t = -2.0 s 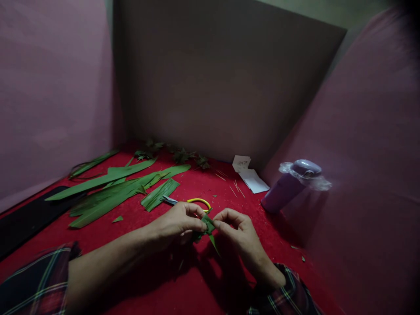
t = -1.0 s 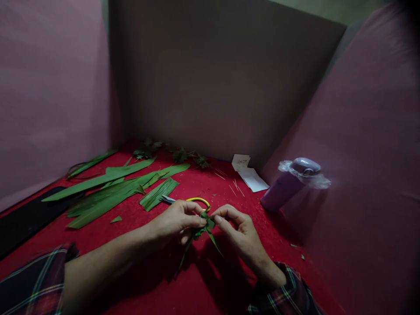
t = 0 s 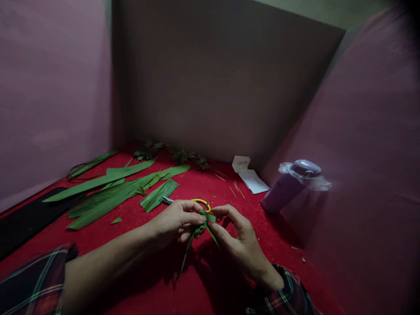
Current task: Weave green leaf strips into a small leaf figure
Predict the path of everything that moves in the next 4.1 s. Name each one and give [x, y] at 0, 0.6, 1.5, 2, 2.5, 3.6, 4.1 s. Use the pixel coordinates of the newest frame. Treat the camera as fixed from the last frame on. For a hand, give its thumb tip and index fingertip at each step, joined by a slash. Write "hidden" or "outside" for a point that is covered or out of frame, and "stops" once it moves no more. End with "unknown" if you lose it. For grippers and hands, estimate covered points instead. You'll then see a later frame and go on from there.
right hand: [213, 224]/[210, 215] [214, 224]/[211, 220] [214, 224]/[211, 218] [213, 224]/[212, 216] [211, 223]/[214, 230] [221, 236]/[223, 240] [217, 220]/[216, 221]

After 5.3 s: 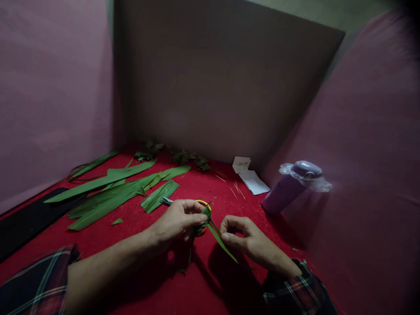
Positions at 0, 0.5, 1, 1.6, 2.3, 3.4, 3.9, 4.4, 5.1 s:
woven green leaf figure: [207, 219] [208, 220] [208, 221] [210, 223] [210, 224] [211, 226] [212, 225] [212, 229] [212, 228]
left hand: [211, 216]/[207, 216] [212, 219]/[207, 221] [215, 224]/[207, 228] [214, 222]/[207, 228] [216, 224]/[209, 220] [216, 225]/[210, 226] [218, 227]/[212, 223] [216, 221]/[210, 225] [217, 227]/[209, 232]
right hand: [220, 235]/[224, 241] [211, 222]/[212, 230] [212, 223]/[216, 234] [214, 227]/[223, 236] stops

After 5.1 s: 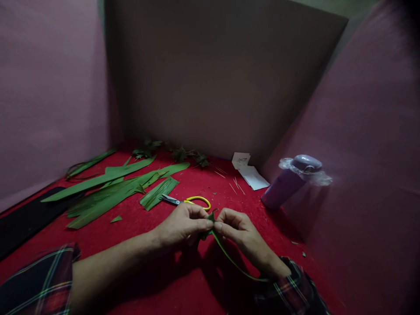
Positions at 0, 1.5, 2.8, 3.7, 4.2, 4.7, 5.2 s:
woven green leaf figure: [211, 224] [206, 208] [209, 215] [208, 216] [208, 219] [209, 212] [213, 219]
left hand: [216, 222]/[208, 227] [208, 200]/[205, 207] [210, 205]/[208, 214] [210, 208]/[205, 212] [211, 210]/[207, 224] [209, 220]/[213, 224] [204, 228]/[214, 216]
right hand: [214, 223]/[223, 231] [220, 219]/[214, 229] [223, 218]/[221, 223] [213, 206]/[211, 210] [212, 205]/[211, 210] [236, 204]/[223, 199] [222, 227]/[215, 228]

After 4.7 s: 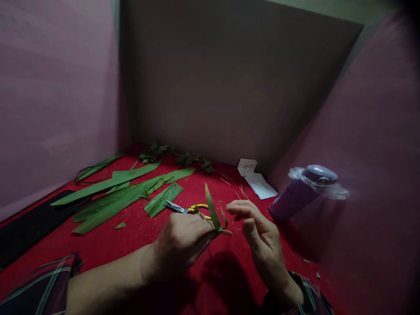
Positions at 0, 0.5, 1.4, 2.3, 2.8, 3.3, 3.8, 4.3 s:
woven green leaf figure: [215, 224] [220, 233] [220, 237] [228, 256] [230, 261] stops
left hand: [215, 234]/[220, 238] [210, 243]/[221, 230] [212, 247]/[221, 234] [222, 263]/[229, 250] [223, 267]/[234, 253] [222, 264]/[232, 252] [225, 265]/[230, 256] [222, 274]/[234, 258]
right hand: [244, 219]/[230, 211] [229, 242]/[222, 244] [247, 254]/[233, 243] [222, 260]/[234, 269] [227, 269]/[241, 272] [256, 264]/[263, 287] outside/[226, 303] [240, 274]/[233, 279]

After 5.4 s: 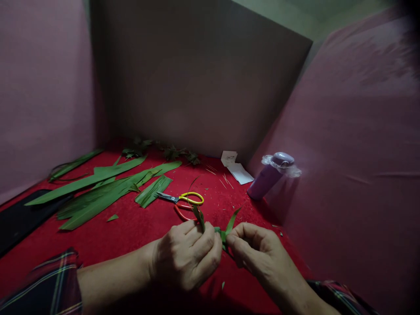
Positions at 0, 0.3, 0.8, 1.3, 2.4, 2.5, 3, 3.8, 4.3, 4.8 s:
woven green leaf figure: [221, 234] [222, 234] [222, 236] [222, 236] [222, 235] [223, 233] [223, 230] [215, 212] [214, 209] [215, 216]
left hand: [212, 257]/[224, 240] [212, 255]/[224, 239] [212, 253]/[224, 239] [214, 256]/[226, 241] [213, 251]/[226, 237] [213, 246]/[224, 233] [211, 237]/[221, 229] [208, 218]/[215, 214] [205, 216]/[213, 211] [208, 223]/[215, 216]
right hand: [224, 233]/[234, 251] [225, 236]/[235, 253] [227, 236]/[233, 250] [230, 245]/[226, 248] [226, 237]/[231, 247] [227, 235]/[227, 241] [238, 234]/[230, 229] [227, 213]/[223, 216] [222, 209]/[213, 211] [222, 211]/[223, 219]

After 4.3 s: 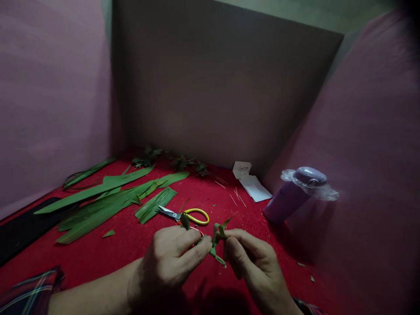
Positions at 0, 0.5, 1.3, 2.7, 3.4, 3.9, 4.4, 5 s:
woven green leaf figure: [215, 239] [217, 248] [217, 256] [218, 250] [215, 241] [216, 248] [217, 257] [216, 256]
left hand: [203, 250]/[214, 242] [207, 258]/[217, 249] [207, 265]/[219, 251] [207, 259]/[217, 247] [203, 248]/[213, 240] [208, 252]/[215, 249] [210, 257]/[215, 258] [210, 254]/[215, 255]
right hand: [226, 240]/[216, 239] [226, 243]/[228, 251] [218, 255]/[225, 266] [225, 250]/[225, 255] [229, 253]/[229, 246] [223, 255]/[222, 257] [226, 258]/[219, 246] [226, 263]/[222, 261]

